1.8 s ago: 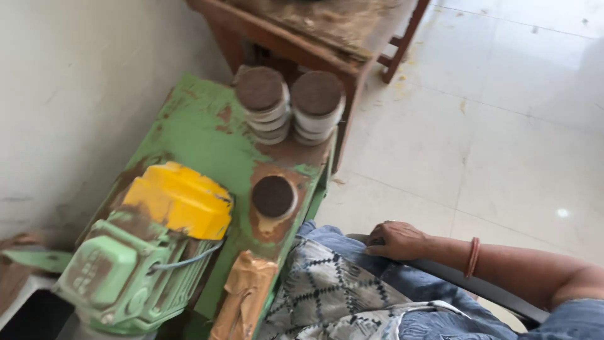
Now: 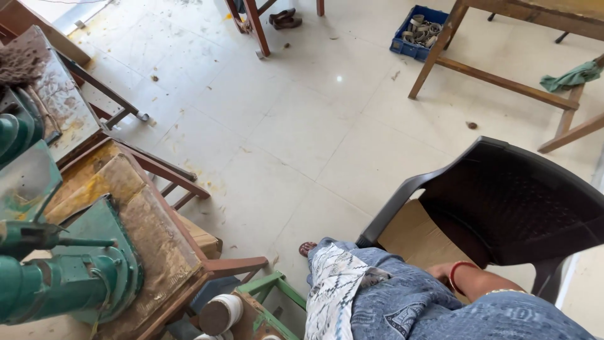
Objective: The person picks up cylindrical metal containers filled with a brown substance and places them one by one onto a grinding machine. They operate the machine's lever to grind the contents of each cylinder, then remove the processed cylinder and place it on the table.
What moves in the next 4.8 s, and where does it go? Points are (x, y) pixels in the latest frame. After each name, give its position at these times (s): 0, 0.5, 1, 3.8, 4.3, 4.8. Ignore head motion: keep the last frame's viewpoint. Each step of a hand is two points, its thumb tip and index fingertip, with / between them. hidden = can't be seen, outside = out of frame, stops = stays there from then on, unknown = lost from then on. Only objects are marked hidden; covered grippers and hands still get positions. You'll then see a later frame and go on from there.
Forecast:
dark plastic armchair: (481, 222) hidden hidden (493, 232) (493, 232) hidden

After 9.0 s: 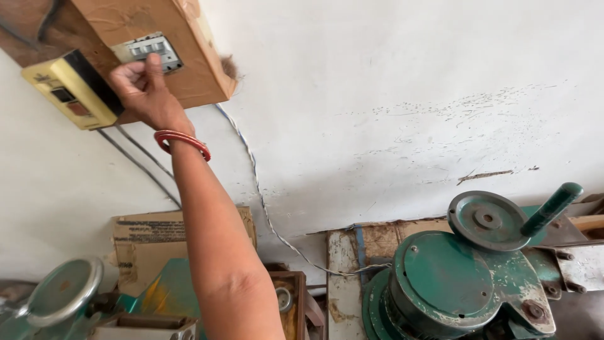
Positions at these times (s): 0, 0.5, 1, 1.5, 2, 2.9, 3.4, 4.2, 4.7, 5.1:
metal cylinder filled with brown substance: hidden outside outside outside (573, 305) (540, 279) (582, 312) (546, 273) (585, 305) (540, 278)
left hand: (151, 55)/(143, 69) (284, 108)/(288, 101) (527, 235)/(481, 199) (483, 210)/(465, 187) stops

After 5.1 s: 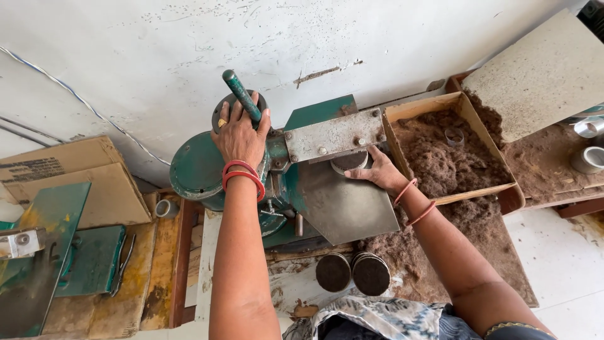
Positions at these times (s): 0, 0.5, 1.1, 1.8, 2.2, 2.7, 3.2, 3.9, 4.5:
metal cylinder filled with brown substance: (349, 161) (358, 180) (350, 157) (356, 174) (350, 159) (362, 177) (350, 157) (405, 303) (302, 271)
left hand: (268, 113)/(256, 94) (268, 112)/(258, 93) (270, 111)/(259, 92) (269, 111)/(257, 93) (271, 111)/(259, 92) (272, 110)/(260, 92) (271, 110)/(259, 91) (284, 98)/(272, 96) (294, 97)/(282, 93)
right hand: (348, 173)/(360, 145) (363, 201)/(365, 162) (348, 166)/(354, 142) (356, 199)/(362, 157) (349, 168)/(355, 145) (369, 198)/(370, 156) (348, 166)/(358, 142) (401, 322)/(410, 283) (334, 284)/(333, 247)

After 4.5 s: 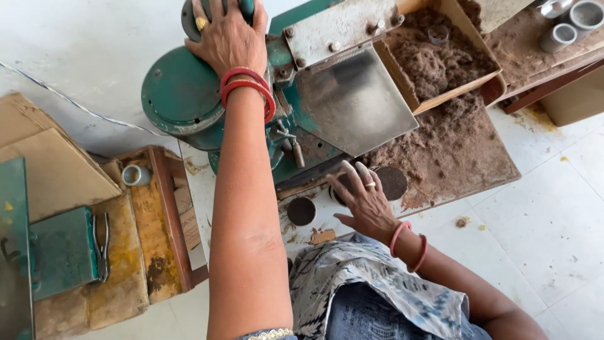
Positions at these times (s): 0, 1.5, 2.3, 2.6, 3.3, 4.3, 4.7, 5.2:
metal cylinder filled with brown substance: (342, 192) (379, 97) (371, 102) (360, 88) (341, 67) (339, 73) (345, 80) (346, 78)
left hand: (254, 3)/(235, 2) (243, 16)/outside (239, 19)/outside stops
right hand: (335, 217)/(328, 179) (359, 131)/(346, 104) (365, 132)/(367, 85) (355, 119)/(353, 74) (335, 82)/(330, 55) (337, 89)/(342, 57) (346, 101)/(351, 66) (346, 99)/(346, 62)

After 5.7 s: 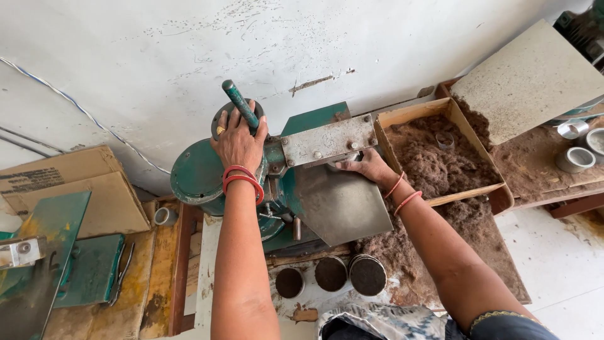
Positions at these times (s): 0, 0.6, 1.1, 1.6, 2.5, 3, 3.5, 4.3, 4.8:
metal cylinder filled with brown substance: (343, 161) (346, 175) (344, 163) (350, 178) (429, 206) (302, 274) (293, 269) stops
metal cylinder filled with brown substance: (330, 274) (330, 274) (330, 274) (330, 274) (330, 274) (330, 274) (325, 258) (353, 192) (350, 192)
left hand: (264, 121)/(253, 103) (264, 123)/(254, 105) (265, 122)/(254, 105) (267, 121)/(255, 104) (274, 113)/(260, 106) unknown
right hand: (339, 167)/(344, 151) (345, 194)/(352, 158) (342, 172)/(347, 151) (350, 200)/(356, 160) (424, 223)/(433, 196) (302, 305)/(306, 263) (341, 286)/(323, 255) (352, 212)/(353, 170) (354, 211)/(349, 187)

